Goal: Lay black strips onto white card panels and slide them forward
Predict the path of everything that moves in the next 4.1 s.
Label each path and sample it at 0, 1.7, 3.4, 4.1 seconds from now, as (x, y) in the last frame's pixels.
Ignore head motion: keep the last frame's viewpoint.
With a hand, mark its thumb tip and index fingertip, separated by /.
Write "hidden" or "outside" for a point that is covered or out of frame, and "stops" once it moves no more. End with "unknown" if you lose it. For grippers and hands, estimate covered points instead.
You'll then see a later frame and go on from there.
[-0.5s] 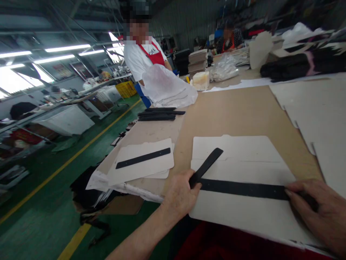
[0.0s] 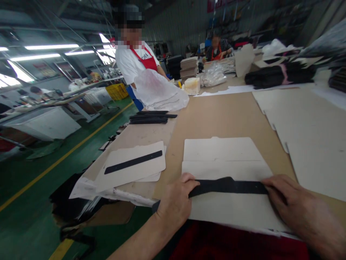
white card panel: (227, 181) (228, 95) (223, 103) (223, 103)
black strip: (235, 187) hidden (221, 103) (221, 103)
white card panel: hidden (219, 153) (219, 171) (224, 182)
black strips (bunch): (197, 191) (203, 99) hidden (230, 199)
left hand: (187, 194)/(202, 185) (193, 102)/(201, 100) unknown
right hand: (267, 189)/(262, 184) (253, 95)/(242, 95) (255, 173)/(247, 158) (267, 197)/(255, 173)

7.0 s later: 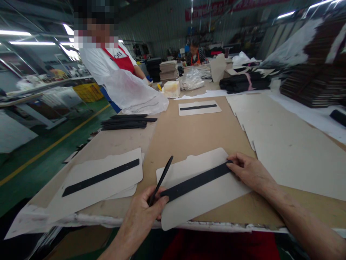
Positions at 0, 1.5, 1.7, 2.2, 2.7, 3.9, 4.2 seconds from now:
white card panel: (199, 186) (199, 186) (199, 186) (199, 186) (198, 185) (198, 175) (202, 127)
black strips (bunch): (161, 182) (169, 181) (169, 181) (170, 181) (181, 197) (177, 192) (180, 132)
left hand: (168, 197)/(167, 192) (164, 195)/(165, 196) (164, 195)/(165, 196) (164, 195)/(166, 194) (162, 205)/(179, 189) (159, 195)/(171, 192) (163, 136)/(174, 134)
right hand: (228, 164)/(227, 163) (231, 166)/(231, 164) (231, 166)/(230, 163) (230, 166)/(229, 164) (229, 168)/(221, 167) unknown

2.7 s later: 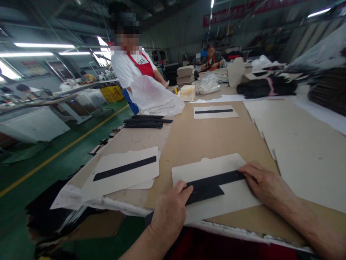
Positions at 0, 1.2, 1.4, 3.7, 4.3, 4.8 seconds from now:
white card panel: (214, 186) (218, 176) (222, 129) (215, 114) stops
black strip: (214, 181) (213, 180) hidden (213, 114) stops
white card panel: (308, 159) (308, 159) (308, 159) (342, 182) (278, 212) (225, 193)
black strips (bunch): (195, 196) (193, 190) (198, 134) (310, 193) (245, 234) (181, 204)
left hand: (176, 201)/(192, 189) (177, 190)/(187, 189) (182, 136)/(192, 136) (291, 204)/(292, 187) (226, 251)/(231, 225) (185, 222)/(187, 208)

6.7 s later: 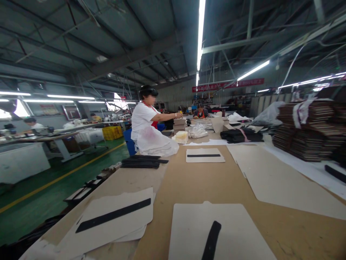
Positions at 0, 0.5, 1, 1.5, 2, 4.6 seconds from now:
black strip: hidden hidden (213, 240) (212, 233) (211, 231) (220, 234)
black strips (bunch): hidden hidden (177, 224) (175, 218) (175, 217) (187, 220)

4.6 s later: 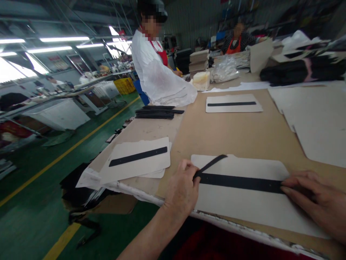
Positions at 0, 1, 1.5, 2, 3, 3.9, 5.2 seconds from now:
white card panel: (246, 190) (238, 188) (238, 184) (250, 107) (232, 105) stops
black strip: (241, 183) (236, 181) (233, 188) (232, 147) (231, 107) stops
white card panel: (324, 130) (324, 130) (324, 130) (324, 130) outside (296, 196) (240, 187)
black strips (bunch): (204, 168) (206, 188) (208, 193) (221, 106) (235, 110) (246, 205) (236, 201)
left hand: (196, 178)/(200, 174) (195, 192)/(207, 179) (196, 191)/(202, 187) (204, 107)/(213, 107) (226, 114)/(225, 116) (236, 213)/(247, 204) (195, 200)/(194, 199)
right hand: (286, 186)/(281, 188) (292, 204)/(276, 199) unknown

